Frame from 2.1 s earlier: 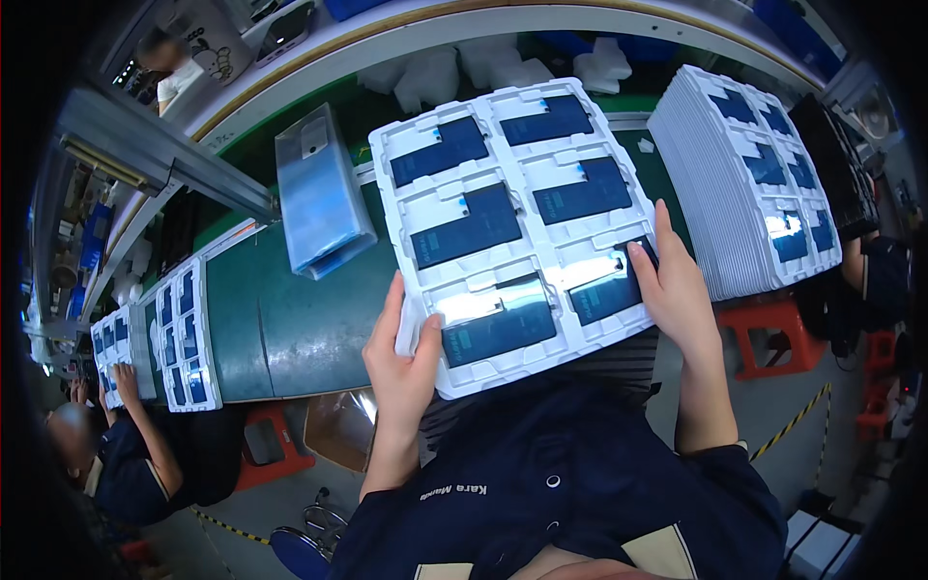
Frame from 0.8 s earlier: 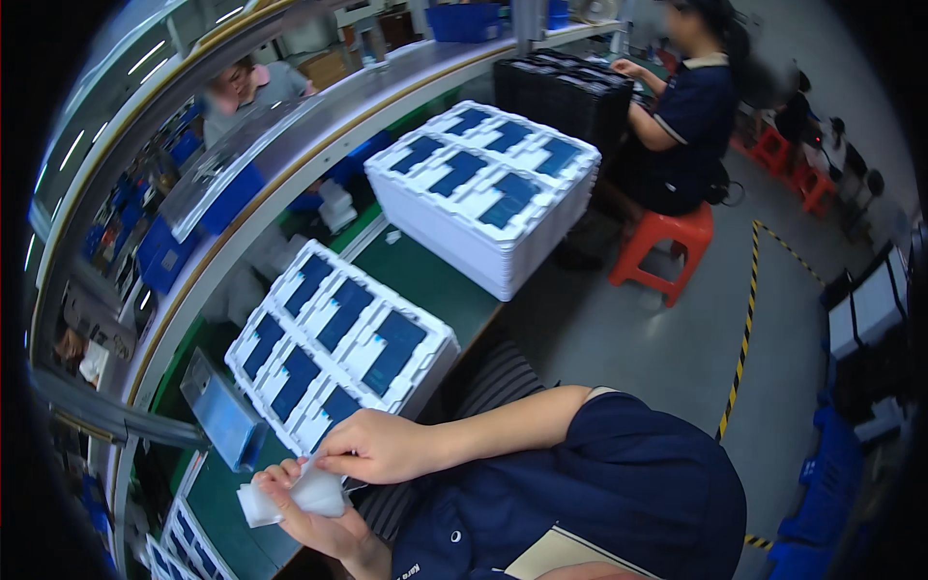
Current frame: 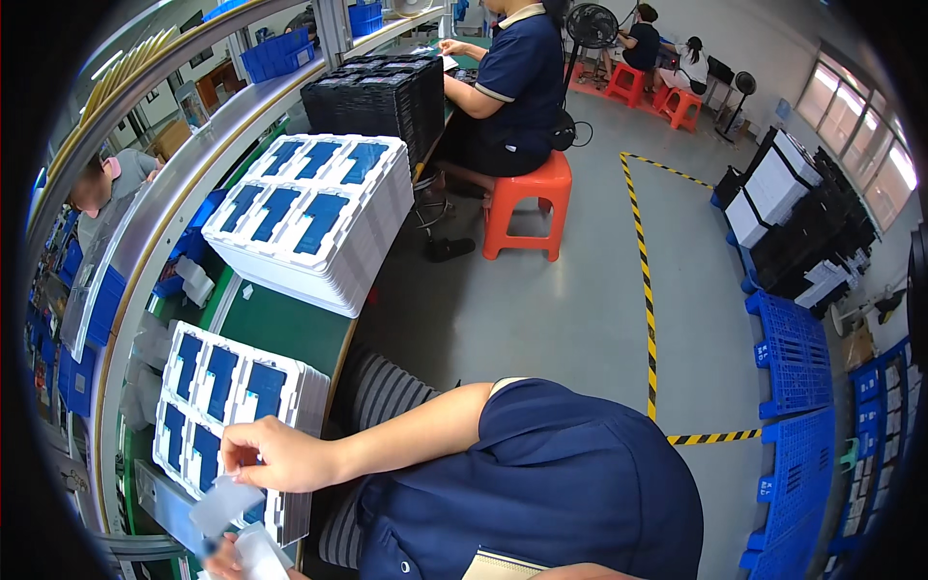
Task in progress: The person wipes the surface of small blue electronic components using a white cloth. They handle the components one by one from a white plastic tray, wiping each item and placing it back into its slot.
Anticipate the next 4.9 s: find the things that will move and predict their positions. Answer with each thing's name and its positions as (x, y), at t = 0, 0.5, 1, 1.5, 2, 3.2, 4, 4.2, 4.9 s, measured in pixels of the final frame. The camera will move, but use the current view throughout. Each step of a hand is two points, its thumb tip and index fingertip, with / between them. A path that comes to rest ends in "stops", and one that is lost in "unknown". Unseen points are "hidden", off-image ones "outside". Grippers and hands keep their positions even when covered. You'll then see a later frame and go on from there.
bundle of white foam sheets: (258, 555) (241, 572) (252, 528) (283, 560) (298, 554) (192, 523) (185, 509) (181, 522) (230, 535)
dark blue L-shaped battery: (206, 455) (206, 455) (206, 455) (239, 527) hidden (268, 491) stops
dark blue L-shaped battery: (173, 434) (173, 434) (173, 434) (173, 434) (173, 434) (173, 434) (173, 434) (173, 434) (231, 496)
translucent white foam sheet: (225, 505) (228, 449) (212, 427) (247, 473) (257, 498) hidden hidden hidden hidden
translucent white foam sheet: hidden hidden hidden hidden hidden hidden (193, 483) (184, 466) (204, 467)
left hand: (239, 544)/(210, 558) (218, 547)/(218, 540) (264, 525)/(243, 522) (283, 557)/(273, 553) (295, 553)/(289, 554) (168, 515)/(164, 494) (169, 501)/(173, 489) (168, 504)/(172, 494) (232, 527)/(221, 518)
right hand: (238, 478)/(240, 469) (245, 428)/(238, 423) (229, 405)/(223, 401) (242, 448)/(231, 440) (261, 470)/(251, 466) (224, 488)/(190, 474) (191, 464)/(195, 461) (185, 444)/(190, 441) (201, 446)/(195, 439)

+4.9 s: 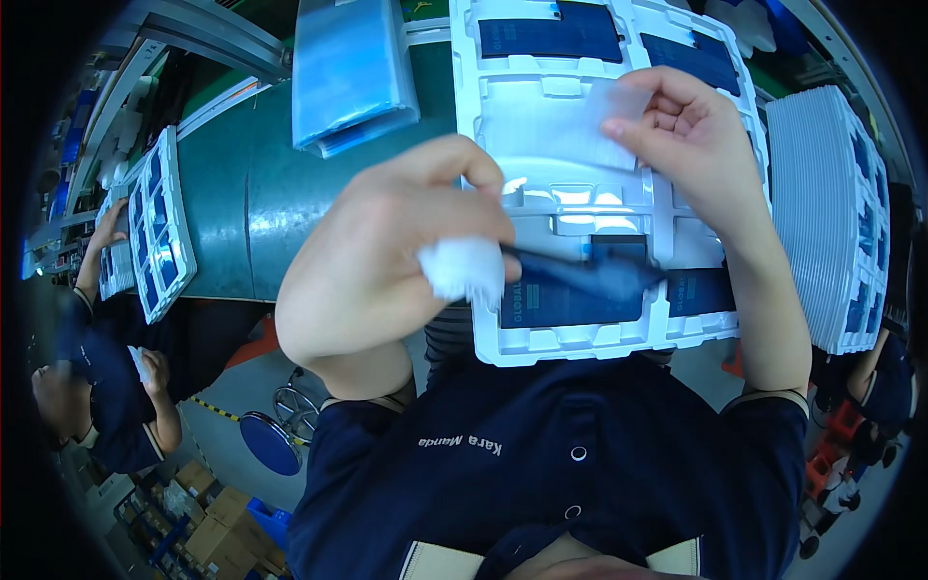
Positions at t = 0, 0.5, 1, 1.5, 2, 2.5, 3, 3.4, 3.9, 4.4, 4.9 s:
bundle of white foam sheets: (464, 270) (490, 226) (517, 147) outside outside (493, 66) (514, 31) (453, 75) (479, 33) (532, 8) outside
dark blue L-shaped battery: (580, 271) (602, 248) (599, 166) stops
dark blue L-shaped battery: (554, 35) (554, 35) (554, 35) (554, 35) (554, 35) (579, 44) (567, 28) (552, 141) (586, 76) (583, 42) (591, 31)
translucent white foam sheet: hidden hidden hidden (640, 7) outside (604, 3) outside (568, 47) hidden hidden hidden
left hand: (488, 268)/(496, 237) (521, 240)/(518, 215) (531, 148)/(534, 107) outside outside (506, 78)/(494, 56) (521, 55)/(504, 33) (470, 125)/(478, 101) (509, 70)/(504, 57) (553, 19)/outside outside
right hand: (615, 126)/(612, 97) (628, 144)/(624, 94) (644, 140)/(647, 100) outside outside (657, 16)/(654, 5) outside (602, 39)/(601, 24) (621, 11)/outside (625, 13)/outside (652, 4)/(642, 1)

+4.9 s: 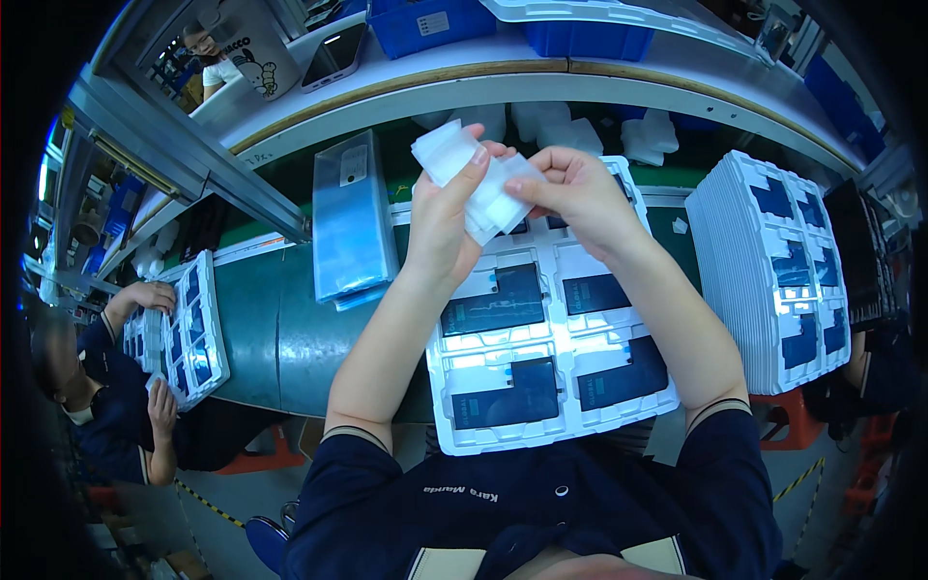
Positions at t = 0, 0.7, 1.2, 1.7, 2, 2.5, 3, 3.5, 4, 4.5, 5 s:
bundle of white foam sheets: (473, 180) (554, 211) (538, 225) (542, 255) (542, 252) (548, 197) (553, 197) (542, 194) (532, 198) (524, 198) (581, 285)
dark blue L-shaped battery: (575, 211) (595, 206) (604, 231) (606, 281) (605, 279) (601, 207) (600, 200) hidden hidden hidden (587, 207)
dark blue L-shaped battery: (597, 291) (597, 291) (597, 291) (597, 291) (597, 291) (597, 291) (597, 291) (597, 291) (597, 291) (597, 291) (614, 282)
translucent white foam sheet: (510, 184) (584, 153) (594, 183) (579, 198) (579, 199) hidden hidden hidden hidden hidden hidden
translucent white foam sheet: hidden hidden hidden hidden hidden hidden hidden hidden (570, 201) (580, 204) (644, 210)
left hand: (474, 148)/(479, 132) (556, 218)/(540, 196) (546, 247)/(545, 233) (549, 275)/(553, 265) (553, 273)/(554, 264) (567, 213)/(552, 199) (569, 206)/(554, 191) (539, 145)/(555, 144) (514, 138)/(537, 164) (509, 137)/(525, 149) (575, 305)/(562, 277)
right hand: (511, 185)/(514, 179) (615, 150)/(609, 144) (618, 170)/(613, 160) (597, 195)/(594, 178) (598, 198)/(591, 180) (624, 146)/(616, 142) (613, 166)/(608, 158) (579, 207)/(578, 178) (580, 201)/(585, 189) (604, 200)/(603, 197) (671, 220)/(673, 205)

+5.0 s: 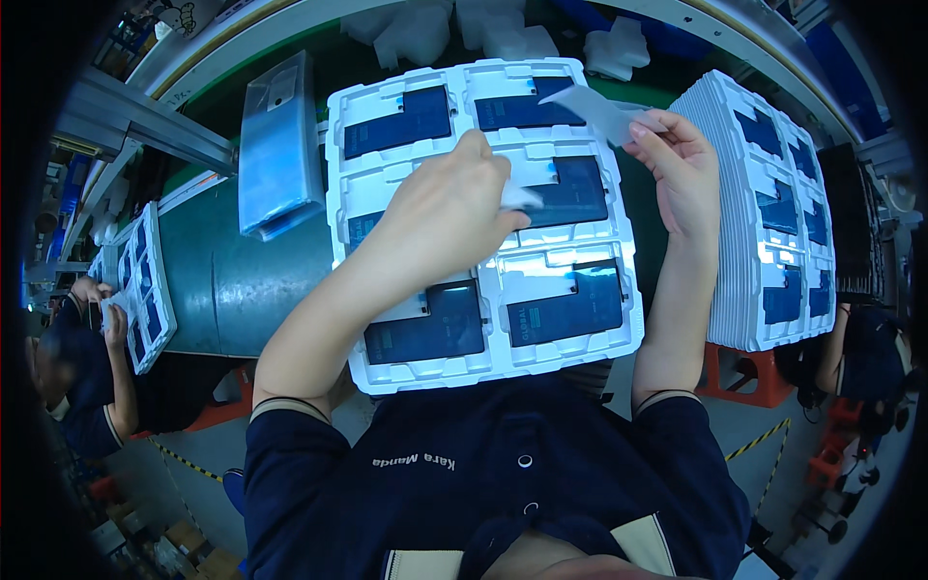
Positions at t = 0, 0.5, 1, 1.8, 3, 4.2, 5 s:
bundle of white foam sheets: (519, 197) (491, 296) (489, 209) (457, 276) (540, 373) (542, 337) (456, 321)
dark blue L-shaped battery: (563, 197) (558, 332) (565, 228) (555, 201) stops
dark blue L-shaped battery: (567, 310) (567, 310) (567, 310) (567, 310) (572, 337) (597, 310) (572, 312)
dark blue L-shaped battery: (783, 297) (783, 297) (783, 297) (783, 297) (783, 297) (783, 297) (807, 293)
translucent white foam sheet: (597, 112) (541, 187) (541, 178) hidden hidden hidden hidden
left hand: (511, 220)/(496, 188) (474, 296)/(489, 289) (511, 237)/(502, 221) (456, 211)/(504, 202) (506, 371)/(517, 353) (509, 340)/(550, 310) (463, 322)/(492, 278)
right hand: (635, 129)/(638, 114) (573, 189)/(574, 170) (594, 167)/(603, 108) (576, 315)/(592, 227) (648, 258)/(653, 238) (827, 358)/(835, 346) (849, 368)/(836, 346)

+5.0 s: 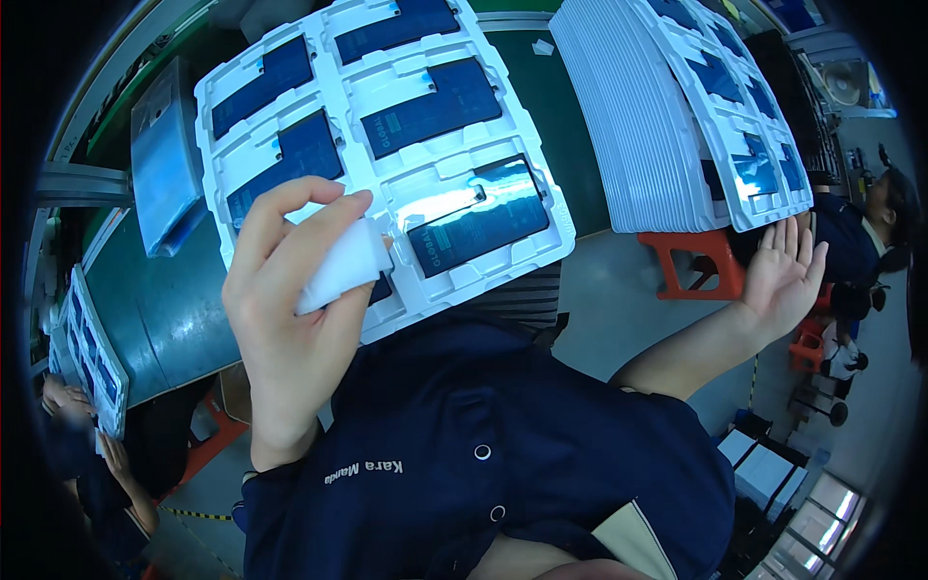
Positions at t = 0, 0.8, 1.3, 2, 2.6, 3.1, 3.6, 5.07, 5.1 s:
white plastic tray: (732, 84) (658, 42) (317, 134) (315, 169) stops
bundle of white foam sheets: (342, 264) (189, 288) (220, 263) (177, 343) (202, 336) (296, 335) (277, 440) (288, 310) (289, 307)
dark blue L-shaped battery: (754, 168) (685, 123) (322, 263) (293, 308) (293, 308) (333, 289) (342, 403) (338, 289) (337, 289)
dark blue L-shaped battery: (716, 78) (611, 11) (273, 149) (278, 175) stops
dark blue L-shaped battery: (674, 12) outside (239, 79) (252, 92) stops
translucent white foam sheet: hidden hidden hidden hidden (251, 327) (329, 188) (330, 296) hidden hidden
left hand: (354, 265)/(365, 203) (206, 266)/(198, 243) (237, 252)/(208, 208) (159, 337)/(159, 250) (164, 321)/(190, 276) (298, 347)/(277, 302) (277, 416)/(276, 403) (280, 309)/(284, 269) (281, 306)/(283, 267)
right hand: (821, 243)/(799, 224) (754, 172)/(733, 139) (477, 223)/(430, 195) (344, 353)/(327, 322) (284, 290)/(281, 276) (389, 178)/(384, 151) (366, 254)/(357, 243) (377, 258)/(359, 212) (376, 259)/(359, 213)

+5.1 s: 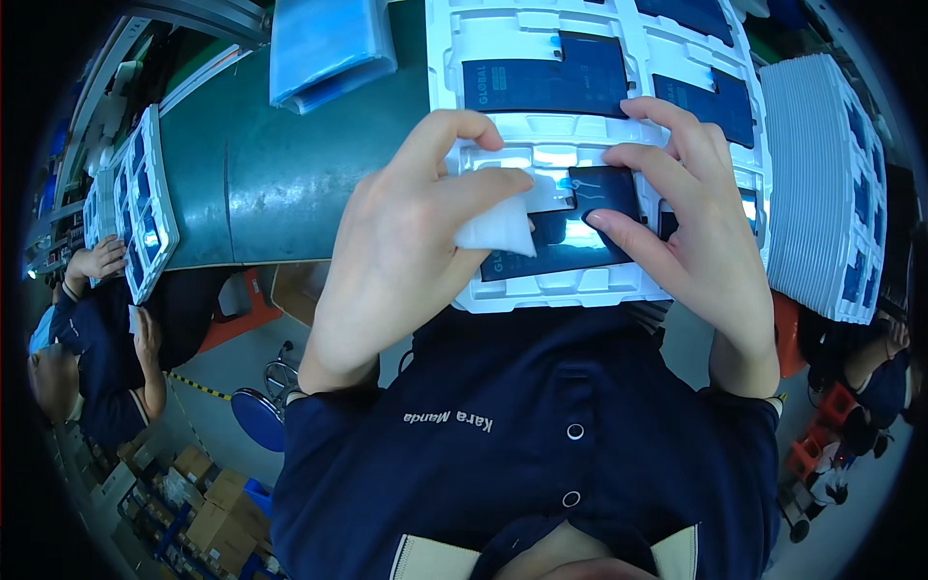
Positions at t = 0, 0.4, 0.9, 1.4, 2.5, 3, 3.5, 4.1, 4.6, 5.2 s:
bundle of white foam sheets: (497, 228) (489, 237) (375, 135) (402, 89) (374, 208) (395, 162) (423, 73) outside outside outside
dark blue L-shaped battery: (548, 80) (548, 80) (548, 80) (548, 80) (557, 217) (541, 195) (546, 84) (549, 92) stops
translucent white foam sheet: hidden hidden hidden (483, 86) (556, 66) (534, 68) hidden hidden hidden hidden
left hand: (481, 221)/(516, 180) (496, 241)/(504, 208) (346, 90)/(424, 8) (342, 28)/(426, 19) (442, 215)/(444, 179) (447, 202)/(441, 169) (480, 108)/(459, 74) outside unknown
right hand: (615, 220)/(629, 170) (606, 228)/(628, 170) (582, 181)/(582, 107) (532, 63)/(526, 60) (619, 32)/(603, 24) (586, 61)/(569, 45) (610, 11)/(605, 17) outside outside outside

